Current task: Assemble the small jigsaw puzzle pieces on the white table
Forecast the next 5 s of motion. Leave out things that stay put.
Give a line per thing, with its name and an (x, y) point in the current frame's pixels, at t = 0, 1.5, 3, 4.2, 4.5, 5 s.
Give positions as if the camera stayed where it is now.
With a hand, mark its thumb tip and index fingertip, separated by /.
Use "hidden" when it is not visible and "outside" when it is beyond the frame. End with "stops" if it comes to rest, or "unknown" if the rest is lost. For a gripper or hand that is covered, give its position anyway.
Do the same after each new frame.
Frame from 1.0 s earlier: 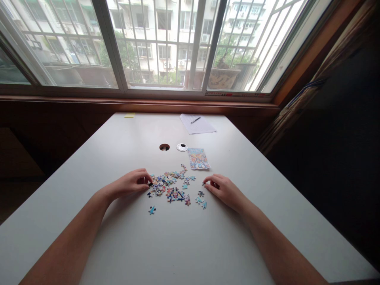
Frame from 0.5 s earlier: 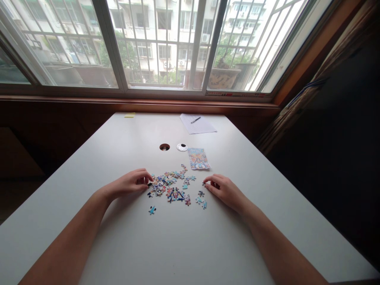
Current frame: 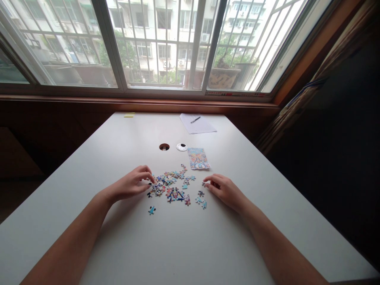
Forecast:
dark multicolored jigsaw piece: hidden (160, 190) (169, 187) (176, 182) stops
left hand: (151, 186)/(154, 185) (157, 193)/(162, 190) (165, 192)/(172, 190) (173, 181)/(170, 187) (174, 181)/(172, 188) (176, 183)/(172, 189)
right hand: (208, 184)/(204, 183) (208, 184)/(204, 184) (206, 185)/(203, 186) (198, 185)/(195, 187) (185, 191)/(183, 191) (181, 182)/(181, 184)

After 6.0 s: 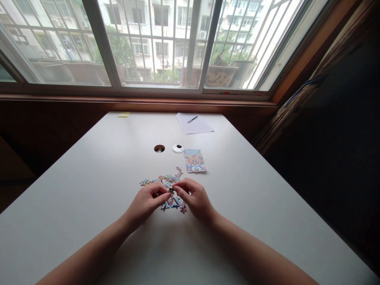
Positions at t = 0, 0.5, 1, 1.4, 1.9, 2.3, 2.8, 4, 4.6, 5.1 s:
left hand: (171, 194)/(167, 199) (169, 191)/(166, 197) (168, 190)/(167, 197) (164, 188)/(165, 195) (159, 204)/(169, 201) stops
right hand: (175, 188)/(173, 189) (175, 190)/(172, 188) (175, 192)/(171, 188) (175, 188)/(173, 185) (171, 193)/(172, 191) (173, 192)/(172, 189) (175, 195)/(170, 195) (178, 193)/(173, 192) (178, 196)/(173, 197) (178, 195)/(174, 197)

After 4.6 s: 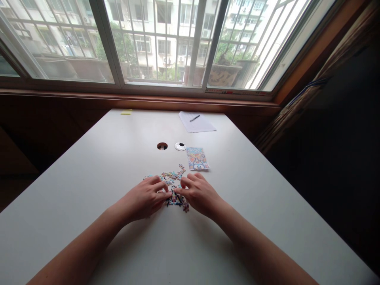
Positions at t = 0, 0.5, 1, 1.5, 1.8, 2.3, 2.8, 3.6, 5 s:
partly assembled jigsaw section: (176, 199) (175, 199) (176, 199) (176, 199) (176, 199) (176, 201) (175, 203) (174, 206) (173, 207)
right hand: (181, 192)/(176, 193) (182, 191)/(177, 193) (187, 185)/(182, 185) (184, 188)/(181, 188) (182, 190)/(180, 190) (180, 192)/(174, 191) (178, 192)/(177, 192) (178, 193)/(175, 192) (180, 194)/(179, 192)

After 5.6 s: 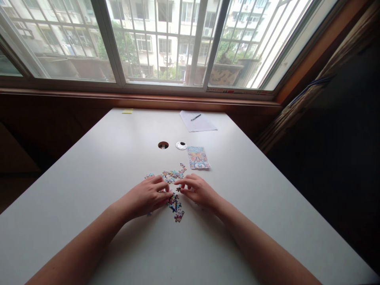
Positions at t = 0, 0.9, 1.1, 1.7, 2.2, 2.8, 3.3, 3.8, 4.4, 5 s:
right hand: (181, 190)/(175, 186) (184, 183)/(180, 185) (185, 185)/(185, 185) (188, 185)/(185, 185) (190, 178)/(189, 182) (186, 185)/(184, 182) (186, 185)/(184, 186) (189, 181)/(186, 183) (189, 176)/(190, 178) (189, 175)/(190, 174)

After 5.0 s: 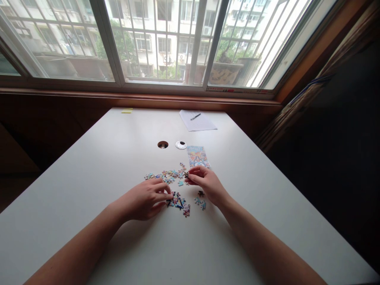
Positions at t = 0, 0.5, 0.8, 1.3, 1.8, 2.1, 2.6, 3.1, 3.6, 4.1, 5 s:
orange and blue jigsaw piece: (186, 175) (183, 183) (178, 191) (176, 188) (153, 168) (140, 170) (139, 177) hidden hidden hidden (140, 177)
dark blue jigsaw piece: hidden hidden hidden hidden (146, 194) (146, 194) (146, 194) (146, 194) (151, 194) (156, 194) (159, 202)
left hand: (164, 204)/(176, 201) (166, 199)/(175, 198) (171, 192)/(173, 193) (172, 190)/(172, 194) (151, 170)/(150, 174) (138, 170)/(136, 174) (137, 181)/(131, 186) (146, 185)/(145, 186) (152, 189)/(154, 189) (154, 192)/(156, 192) (156, 201)/(161, 202)
right hand: (188, 175)/(190, 173) (186, 184)/(182, 182) (181, 189)/(181, 188) (182, 183)/(179, 187) (198, 167)/(194, 170) (201, 164)/(198, 169) (200, 164)/(198, 168) (201, 164)/(198, 168) (200, 165)/(198, 169) (199, 167)/(197, 171) (190, 188)/(187, 188)

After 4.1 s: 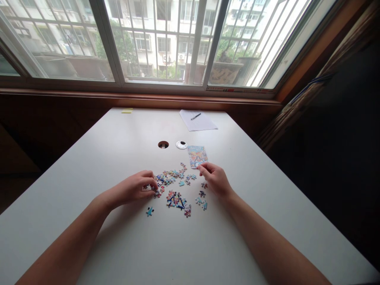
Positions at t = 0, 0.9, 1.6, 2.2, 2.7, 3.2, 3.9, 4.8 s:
pink and blue jigsaw piece: (188, 182) (187, 183) (187, 185) (187, 189) (187, 190) (187, 191) (186, 192) (182, 192)
dark blue jigsaw piece: (157, 195) (160, 202) (161, 204) (161, 204) hidden hidden hidden hidden
left hand: (155, 192)/(158, 192) (158, 202)/(163, 202) (160, 201)/(163, 203) (160, 199)/(170, 199) (162, 203)/(173, 204) (163, 203)/(173, 205) stops
right hand: (200, 167)/(198, 171) (191, 188)/(189, 188) (192, 186)/(188, 184) (191, 193)/(191, 191) (193, 193)/(190, 190) (193, 194)/(187, 192) (192, 193)/(186, 192) (187, 193)/(183, 192)

